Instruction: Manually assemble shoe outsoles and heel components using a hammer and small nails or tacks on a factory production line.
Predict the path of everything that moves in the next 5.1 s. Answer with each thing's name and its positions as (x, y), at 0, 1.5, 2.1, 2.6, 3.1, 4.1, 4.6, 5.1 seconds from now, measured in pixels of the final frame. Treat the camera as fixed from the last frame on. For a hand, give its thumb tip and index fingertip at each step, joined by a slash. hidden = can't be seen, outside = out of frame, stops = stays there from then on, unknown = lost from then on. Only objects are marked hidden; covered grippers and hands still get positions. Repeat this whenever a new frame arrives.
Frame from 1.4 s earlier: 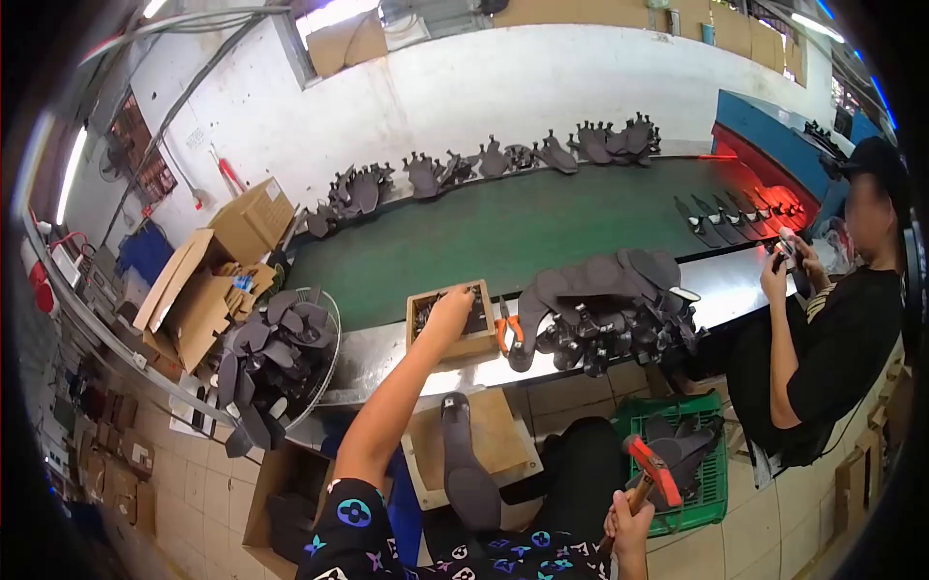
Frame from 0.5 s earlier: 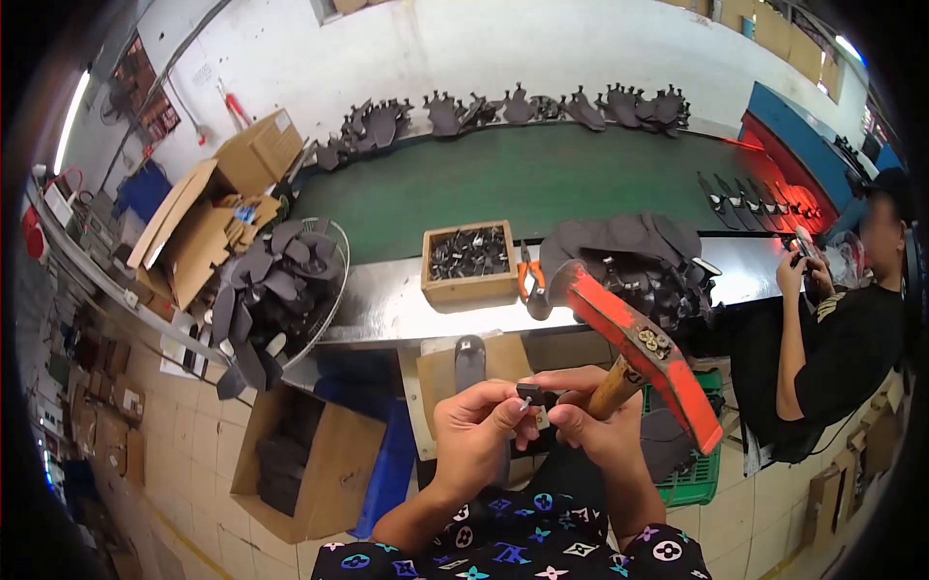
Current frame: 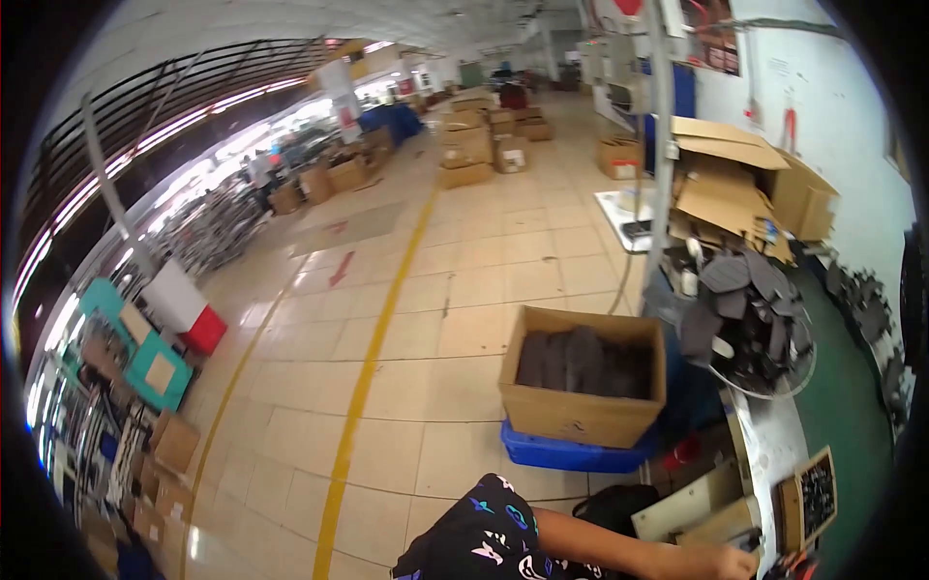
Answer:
red-headed hammer with wooden handle: hidden hidden (745, 556) (736, 552) (749, 574) outside (713, 561) (703, 570)
dark heeled shoe sole: hidden hidden outside outside (680, 577) outside outside outside
small black heel tip: hidden hidden hidden hidden (730, 545) (707, 575) outside outside
left hand: outside (732, 576)/(742, 560) (724, 554)/(738, 545) (721, 552)/(741, 539) (722, 550)/(735, 542) (706, 564)/(751, 528) outside outside
right hand: outside outside/(765, 573) (735, 565)/(746, 553) (733, 566)/(745, 549) outside/(748, 573) outside outside/(726, 573) outside

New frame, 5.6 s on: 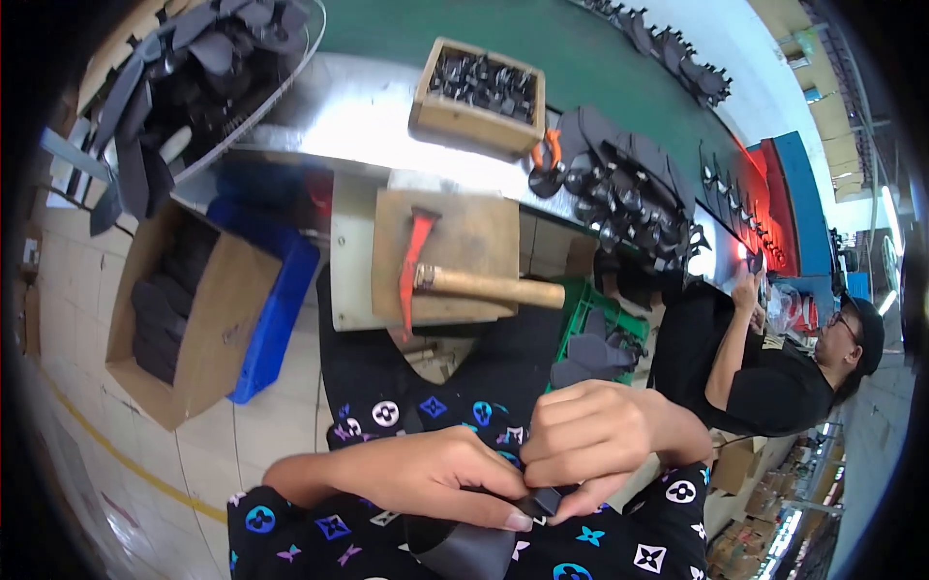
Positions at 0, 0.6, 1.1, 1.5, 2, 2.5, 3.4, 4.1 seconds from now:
red-headed hammer with wooden handle: (462, 284) (462, 284) (462, 284) (462, 284) (462, 284) (462, 284) (559, 352) (586, 383)
dark heeled shoe sole: (467, 536) (465, 549) (492, 532) (485, 511) outside (227, 45) hidden hidden
dark heeled shoe sole: hidden hidden hidden hidden hidden hidden (431, 278) (447, 227)
small black heel tip: (544, 502) (546, 525) (534, 451) (517, 421) hidden hidden hidden hidden
left hand: (521, 530)/(515, 519) (523, 541)/(499, 533) (525, 483)/(526, 481) (513, 457)/(519, 458) (142, 30)/(151, 43) (169, 53)/(145, 37) (438, 240)/(411, 190) (458, 104)/(463, 100)
right hand: (550, 506)/(538, 476) (550, 526)/(545, 497) (557, 252)/(557, 230) (530, 161)/(547, 145) (565, 299)/(562, 296) (673, 219)/(685, 220) (543, 365)/(561, 382) (548, 368)/(545, 373)

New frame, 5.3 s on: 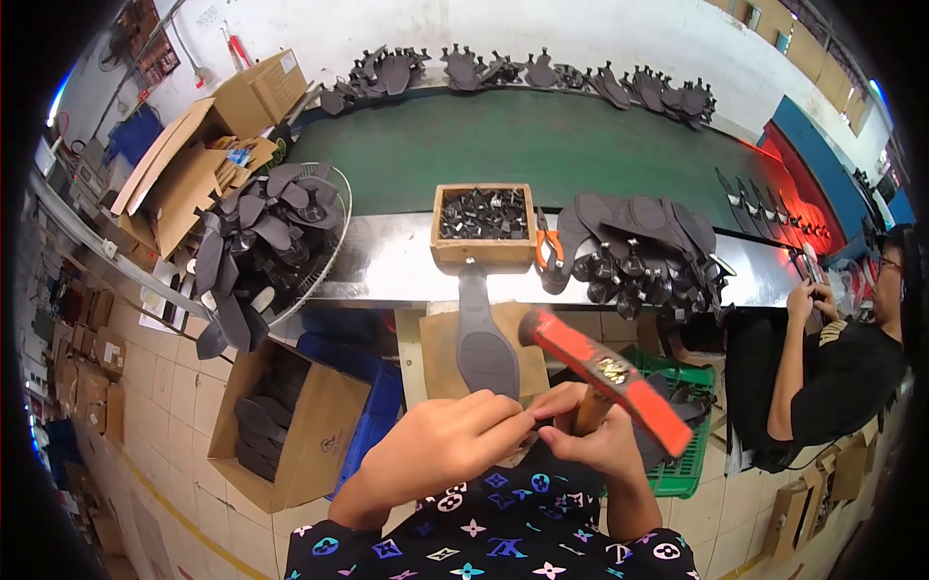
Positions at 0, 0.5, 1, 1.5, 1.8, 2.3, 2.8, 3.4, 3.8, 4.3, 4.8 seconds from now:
red-headed hammer with wooden handle: (598, 397) (550, 335) (504, 317) (479, 332) (526, 342) (581, 399) (563, 363) (495, 367) stops
dark heeled shoe sole: (483, 336) (479, 338) (495, 393) (498, 398) (496, 399) (496, 397) (495, 400) (493, 518) (485, 546) (482, 555) (506, 510)
small black heel tip: (541, 422) (511, 353) (480, 330) (484, 332) (486, 333) (488, 332) (490, 336) (514, 454) (540, 507) (534, 517) hidden
left hand: (507, 437)/(511, 421) (474, 274)/(466, 257) (485, 341)/(478, 322) (481, 344)/(480, 323) (482, 345)/(484, 324) (486, 359)/(453, 295) (487, 346)/(482, 321) (514, 477)/(515, 479) (523, 525)/(539, 525) (517, 537)/(525, 537) (517, 472)/(534, 450)
right hand: (534, 439)/(536, 417) (520, 363)/(517, 345) (497, 333)/(495, 316) (503, 350)/(493, 330) (527, 373)/(535, 338) (532, 397)/(534, 361) (558, 368)/(555, 333) (512, 431)/(498, 400) (545, 516)/(533, 492) (544, 526)/(533, 504) (563, 439)/(544, 423)

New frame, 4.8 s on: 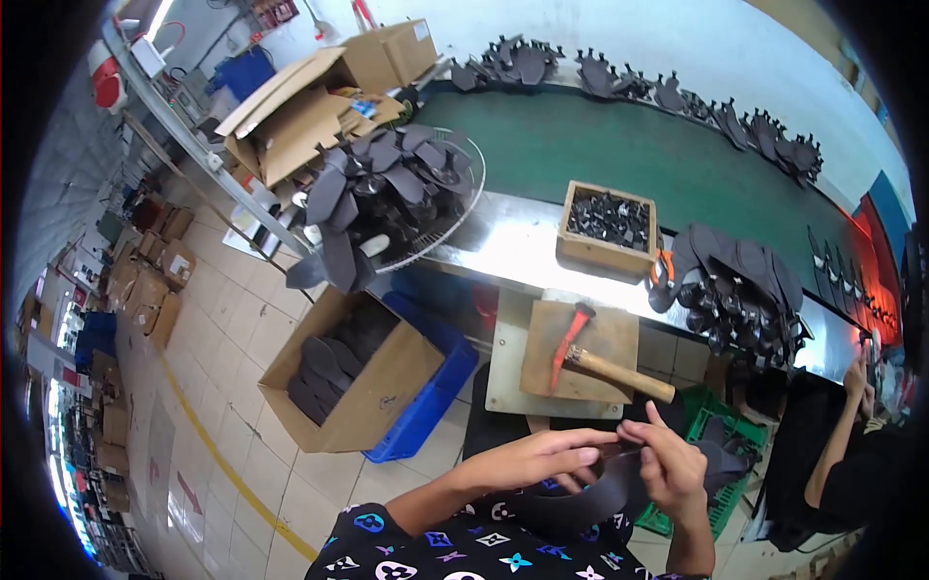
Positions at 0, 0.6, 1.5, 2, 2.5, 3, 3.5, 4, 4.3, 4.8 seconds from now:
red-headed hammer with wooden handle: (599, 365) (599, 365) (599, 365) (599, 365) (673, 492) (681, 455) (696, 425) (740, 374) (736, 378) (760, 365)
dark heeled shoe sole: (581, 500) (575, 423) (388, 187) stops
dark heeled shoe sole: hidden hidden (748, 258) (599, 312) (594, 365) stops
left hand: (598, 467)/(614, 452) (572, 416)/(583, 400) (518, 223)/(515, 194) (549, 290)/(548, 290) (586, 293)/(578, 263) (612, 222)/(608, 217) (615, 223)/(619, 219) (600, 181)/(583, 176) (612, 188)/(587, 181) (670, 351)/(623, 338)
right hand: (645, 447)/(636, 426) (661, 392)/(657, 371) (717, 251)/(724, 254) (599, 371)/(642, 296) (652, 485)/(657, 483) (661, 447)/(653, 449) (672, 419)/(664, 421) (697, 366)/(690, 355) (694, 363)/(687, 350) (673, 373)/(684, 342)

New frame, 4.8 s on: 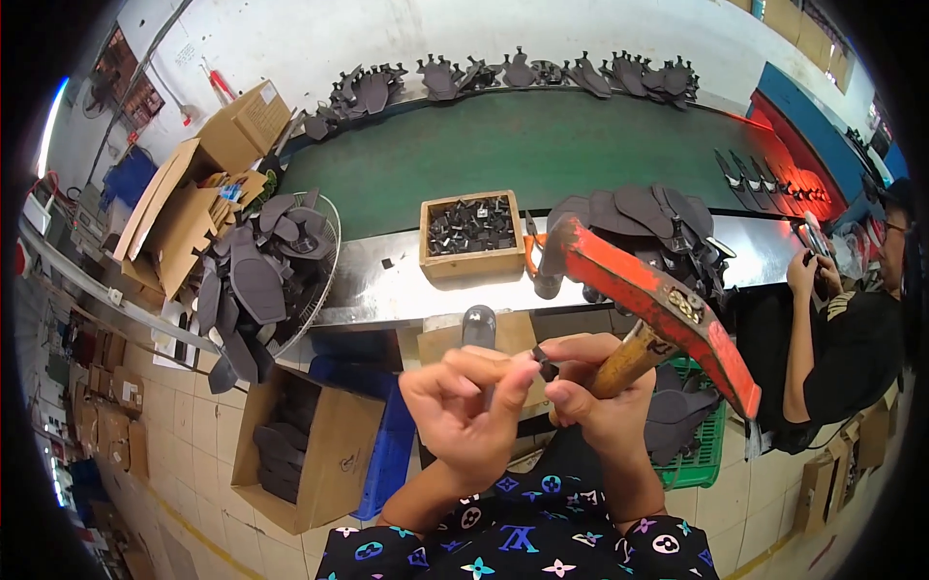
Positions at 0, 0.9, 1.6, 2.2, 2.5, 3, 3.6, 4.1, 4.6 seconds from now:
red-headed hammer with wooden handle: (639, 351) (492, 332) (523, 358) (501, 378) (528, 375) (485, 384) stops
dark heeled shoe sole: (479, 362) (490, 415) (490, 419) (495, 415) (489, 412) (489, 523) (483, 571) outside (295, 364)
small black heel tip: (544, 362) hidden (480, 349) (487, 387) (491, 411) (500, 458) (533, 535) (548, 551) hidden
left hand: (526, 369)/(461, 377) (479, 355)/(471, 339) (478, 362)/(479, 343) (485, 380)/(447, 318) (483, 380)/(471, 332) (499, 487)/(515, 482) (518, 549)/(512, 550) (529, 563)/(516, 561) (269, 326)/(259, 307)
right hand: (541, 387)/(547, 349) (488, 349)/(484, 333) (509, 402)/(516, 360) (515, 420)/(514, 374) (521, 409)/(519, 369) (508, 419)/(487, 391) (542, 544)/(522, 516) (556, 555)/(540, 530) (683, 264)/(695, 252)

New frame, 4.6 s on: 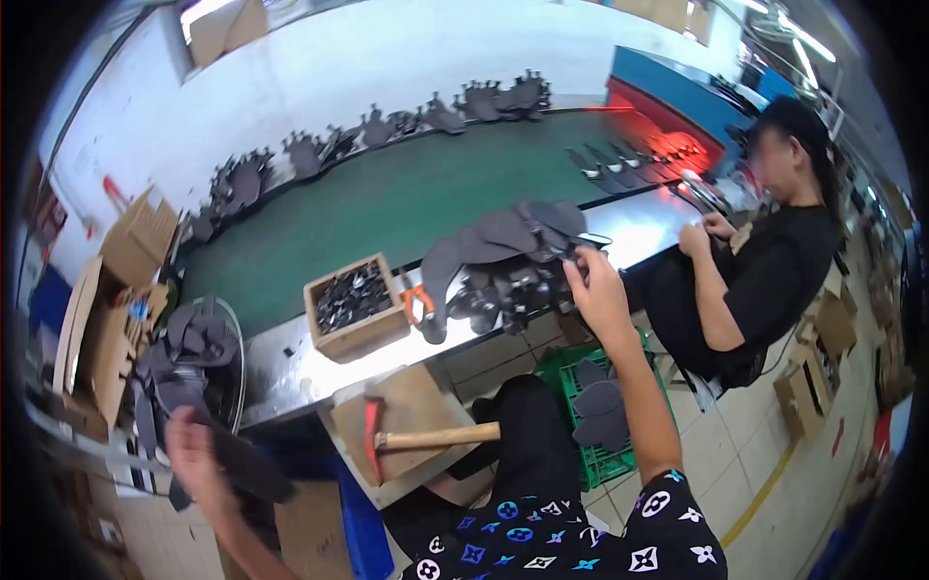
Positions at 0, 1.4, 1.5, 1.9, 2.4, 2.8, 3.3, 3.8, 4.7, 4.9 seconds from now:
red-headed hammer with wooden handle: (414, 439) (613, 444) (600, 439) (559, 402) (536, 398) (521, 380) (537, 422) (429, 357) (401, 391) (396, 388)
dark heeled shoe sole: (237, 457) (174, 441) stops
dark heeled shoe sole: hidden (419, 444) (419, 444) (419, 444) (419, 444) (419, 444) (419, 444) (427, 447) (440, 453) (440, 451)
small black heel tip: hidden hidden hidden hidden hidden (373, 333) (448, 452) (399, 386) hidden hidden
left hand: (204, 426)/(191, 409) (334, 325)/(328, 313) (327, 312)/(329, 306) (338, 305)/(336, 303) (334, 306)/(329, 302) (366, 339)/(364, 342) (441, 452)/(419, 427) (395, 396)/(372, 375) (399, 402)/(387, 389) (396, 400)/(388, 388)
right hand: (563, 270)/(574, 254) (586, 463)/(581, 468) (574, 445)/(580, 463) (533, 413)/(540, 427) (509, 409)/(513, 422) (474, 406)/(467, 385) (460, 460)/(457, 440) (412, 393)/(413, 381) (414, 396)/(397, 384) (415, 395)/(400, 382)

